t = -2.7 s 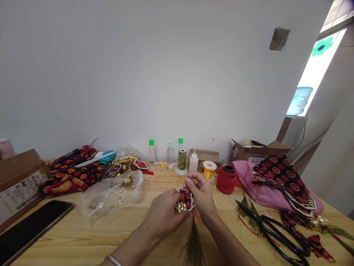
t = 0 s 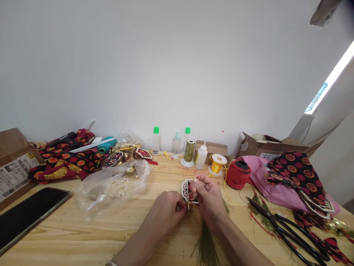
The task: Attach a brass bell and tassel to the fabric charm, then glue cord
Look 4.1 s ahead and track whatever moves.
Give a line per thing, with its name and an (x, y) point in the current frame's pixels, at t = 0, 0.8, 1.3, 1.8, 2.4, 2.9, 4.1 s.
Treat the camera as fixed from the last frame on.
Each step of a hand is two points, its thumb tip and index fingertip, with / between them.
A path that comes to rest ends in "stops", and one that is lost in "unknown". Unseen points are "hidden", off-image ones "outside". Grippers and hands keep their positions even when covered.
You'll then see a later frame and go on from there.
brass bell: (189, 206) (190, 205) (192, 207) (191, 207) (190, 210) (190, 206) (186, 215)
left hand: (180, 209)/(183, 216) (185, 205)/(184, 212) (187, 206)/(189, 210) (185, 203)/(187, 208) (183, 207)/(185, 211) stops
right hand: (194, 179)/(196, 180) (190, 182)/(192, 182) (198, 176)/(200, 177) (198, 176)/(200, 177) (195, 177)/(196, 179) (195, 178)/(198, 181) (183, 191)/(187, 192)

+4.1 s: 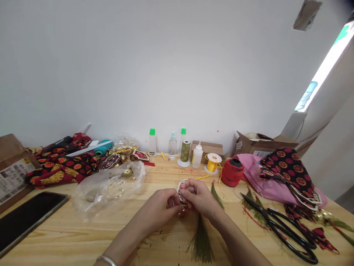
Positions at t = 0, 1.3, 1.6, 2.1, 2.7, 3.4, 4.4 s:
patterned fabric charm with green tassel: (183, 190) (187, 188) (189, 183) (191, 180) stops
brass bell: (181, 213) (188, 216) (187, 209) (190, 189) (179, 185) (184, 188) (181, 191)
left hand: (180, 207)/(181, 210) (194, 212)/(191, 200) (194, 207)/(192, 189) (192, 183)/(190, 173) (177, 179)/(176, 171) (184, 180)/(179, 172) (180, 184)/(178, 173)
right hand: (178, 190)/(182, 191) (191, 194)/(191, 196) (193, 187)/(193, 188) (197, 181)/(194, 182) stops

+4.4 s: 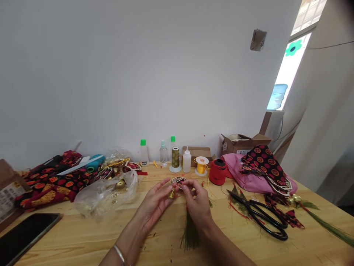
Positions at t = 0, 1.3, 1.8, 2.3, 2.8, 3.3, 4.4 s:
brass bell: (172, 194) (175, 198) (175, 198) (177, 197) (175, 202) (177, 204) (172, 204)
left hand: (170, 188)/(169, 179) (176, 188)/(174, 182) (177, 187)/(176, 184) (180, 196)/(177, 183) (179, 197)/(178, 186) (178, 204)/(181, 187) (175, 190)/(176, 186)
right hand: (184, 186)/(181, 186) (186, 180)/(187, 180) (180, 192)/(178, 191) (180, 191)/(179, 190) (180, 190)/(180, 185) (183, 187)/(185, 185) (180, 191)/(179, 190)

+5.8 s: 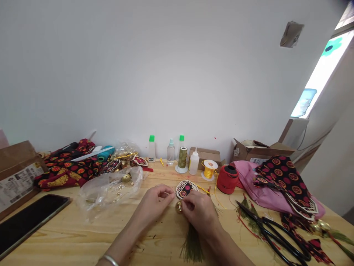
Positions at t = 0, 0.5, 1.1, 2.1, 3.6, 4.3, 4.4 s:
patterned fabric charm with green tassel: (186, 190) (187, 191) (187, 191) (180, 196) (178, 192) stops
brass bell: (179, 207) (175, 212) hidden (171, 214) (172, 209) stops
left hand: (175, 196)/(176, 196) (172, 215)/(178, 216) (174, 204)/(180, 212) unknown
right hand: (185, 201)/(181, 207) (180, 208)/(175, 212) (181, 207)/(175, 209) (176, 212)/(171, 215) (171, 219)/(172, 206) (171, 216)/(174, 205) (171, 215)/(174, 206)

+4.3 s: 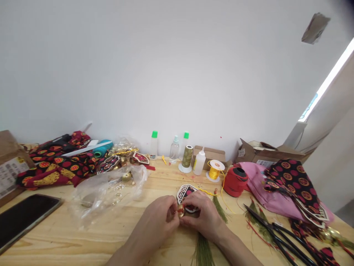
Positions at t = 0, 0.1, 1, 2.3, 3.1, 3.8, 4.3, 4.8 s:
patterned fabric charm with green tassel: (187, 195) (187, 195) (187, 196) (188, 202) (195, 195) (193, 192) stops
left hand: (173, 213)/(175, 216) (173, 213)/(176, 216) (169, 215)/(171, 224) (173, 210)/(176, 214) (187, 210)/(186, 220) (183, 207)/(186, 208) (179, 210)/(183, 212) (181, 210)/(184, 214)
right hand: (178, 221)/(181, 209) (178, 220)/(181, 210) (184, 211)/(183, 211) (197, 198)/(199, 206) (186, 208)/(183, 212) (192, 209)/(188, 212) (193, 196)/(193, 202) (187, 202)/(187, 208)

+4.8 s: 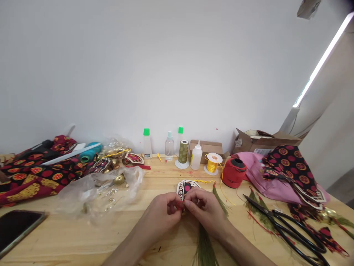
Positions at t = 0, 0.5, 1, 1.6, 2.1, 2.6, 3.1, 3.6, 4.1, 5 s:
brass bell: (183, 211) (184, 211) (183, 208) (179, 204) (183, 210) (181, 218) (183, 216) (185, 214) (187, 213) (183, 219)
left hand: (179, 210)/(182, 213) (177, 211)/(183, 214) (177, 211)/(182, 209) (173, 204)/(179, 205) (181, 210)/(186, 214) (177, 234)/(181, 241) (191, 208)/(189, 209) (188, 220)/(190, 211) (190, 217)/(191, 213) (179, 228)/(179, 232)
right hand: (184, 201)/(185, 206) (188, 198)/(187, 203) (190, 192)/(190, 198) (188, 194)/(189, 198) (187, 203)/(191, 205) (186, 204)/(189, 206) (188, 198)/(193, 202) (189, 200)/(193, 202) (194, 209)/(196, 209) (191, 212)/(193, 214)

